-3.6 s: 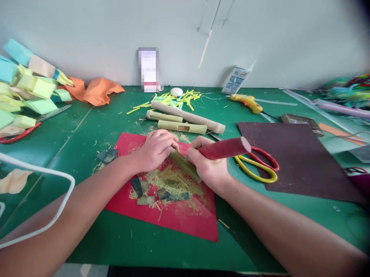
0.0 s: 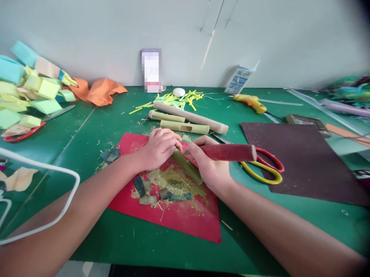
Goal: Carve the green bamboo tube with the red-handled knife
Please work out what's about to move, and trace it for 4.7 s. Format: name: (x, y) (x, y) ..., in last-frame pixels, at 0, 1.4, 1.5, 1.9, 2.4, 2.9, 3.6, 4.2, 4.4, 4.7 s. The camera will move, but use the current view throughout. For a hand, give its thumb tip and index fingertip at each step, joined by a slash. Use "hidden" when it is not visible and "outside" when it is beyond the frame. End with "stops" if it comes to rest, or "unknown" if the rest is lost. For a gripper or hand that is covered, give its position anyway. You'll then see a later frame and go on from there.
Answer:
red-handled carving knife: (220, 152) (214, 150) (216, 151) (221, 152) (209, 149) (208, 150) (210, 149) (208, 149) (208, 149) (212, 151)
right hand: (188, 145)/(190, 153) (186, 149)/(192, 156) (189, 151)/(194, 157) (191, 148)/(195, 158) (178, 146)/(182, 148) (179, 146)/(182, 148) (181, 145)/(184, 150) (179, 145)/(183, 147) (179, 145)/(183, 148) (183, 148)/(189, 155)

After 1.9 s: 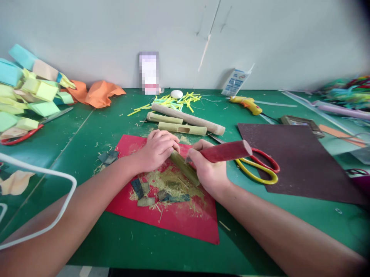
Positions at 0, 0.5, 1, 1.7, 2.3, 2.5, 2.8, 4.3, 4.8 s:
red-handled carving knife: (218, 153) (206, 150) (205, 151) (207, 150) (206, 150) (206, 150) (209, 152) (205, 153) (205, 155)
right hand: (189, 149)/(192, 159) (176, 148)/(180, 149) (177, 147)/(180, 149) (179, 147)/(182, 151) (177, 146)/(181, 148) (177, 146)/(181, 149) (181, 149)/(187, 156) (184, 144)/(186, 146) (186, 147)/(189, 155)

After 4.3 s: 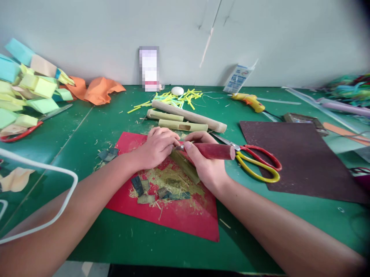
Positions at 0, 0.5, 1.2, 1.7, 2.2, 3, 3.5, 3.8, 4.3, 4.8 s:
red-handled carving knife: (206, 151) (206, 153) (216, 160) (215, 160) (218, 160) (211, 150) (204, 149) (203, 150) (215, 157) (211, 154)
right hand: (184, 141)/(186, 143) (187, 144)/(190, 152) (196, 149)/(198, 159) (192, 149)/(192, 159) (194, 149)/(195, 160) (192, 138)/(189, 147) (183, 141)/(184, 146) (183, 142)/(183, 148) (191, 148)/(195, 159) (187, 143)/(188, 151)

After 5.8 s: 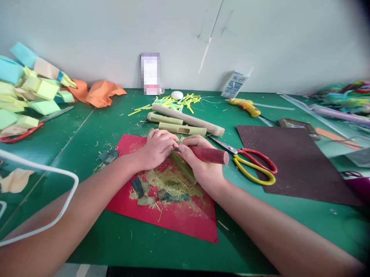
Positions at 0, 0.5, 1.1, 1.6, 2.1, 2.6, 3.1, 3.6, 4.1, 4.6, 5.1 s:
red-handled carving knife: (202, 153) (203, 154) (203, 153) (202, 153) (204, 155) (221, 157) (210, 152) (203, 152) (214, 158) (203, 153) (207, 156)
right hand: (181, 146)/(182, 150) (183, 146)/(184, 152) (183, 144)/(183, 150) (182, 145)/(182, 149) (184, 146)/(188, 156) (196, 150)/(199, 161) (190, 141)/(187, 149) (182, 145)/(183, 151) (192, 149)/(194, 161) (182, 145)/(182, 150) (185, 148)/(188, 158)

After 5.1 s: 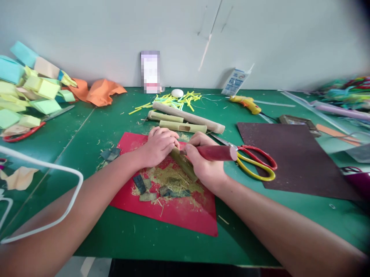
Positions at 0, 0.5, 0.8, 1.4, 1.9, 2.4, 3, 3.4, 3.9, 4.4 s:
red-handled carving knife: (208, 152) (211, 151) (205, 148) (204, 148) (206, 153) (218, 156) (221, 153) (219, 152) (219, 153) (224, 151)
left hand: (177, 142)/(177, 149) (178, 142)/(178, 149) (177, 143)/(179, 148) (176, 143)/(178, 147) (178, 142)/(177, 149) (175, 142)/(177, 149) (176, 143)/(177, 151) (175, 143)/(177, 150) (173, 145)/(178, 151) (167, 157)/(178, 153)
right hand: (187, 145)/(190, 155) (190, 141)/(190, 150) (185, 141)/(186, 146) (184, 140)/(185, 145) (185, 144)/(190, 154) (194, 147)/(197, 158) (200, 142)/(197, 154) (197, 144)/(197, 155) (196, 143)/(195, 154) (201, 141)/(199, 152)

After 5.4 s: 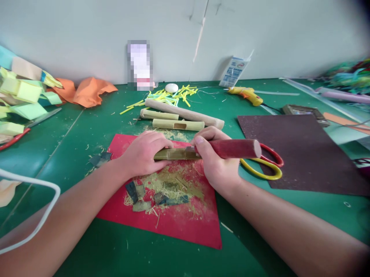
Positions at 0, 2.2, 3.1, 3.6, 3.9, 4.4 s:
red-handled carving knife: (222, 148) (150, 131) (150, 150) (151, 150) (151, 150) (142, 146)
green bamboo tube: (172, 154) (183, 158) (182, 157) (182, 155) (181, 154) (175, 157)
left hand: (168, 159)/(171, 150) (153, 136)/(154, 124) (155, 153)/(156, 144) (170, 146)/(170, 145) (172, 145)/(172, 152) (165, 143)/(163, 152)
right hand: (197, 137)/(197, 148) (177, 158)/(180, 149) (173, 164)/(179, 157) (176, 159)/(178, 152) (175, 157)/(179, 154) (170, 160)/(172, 154)

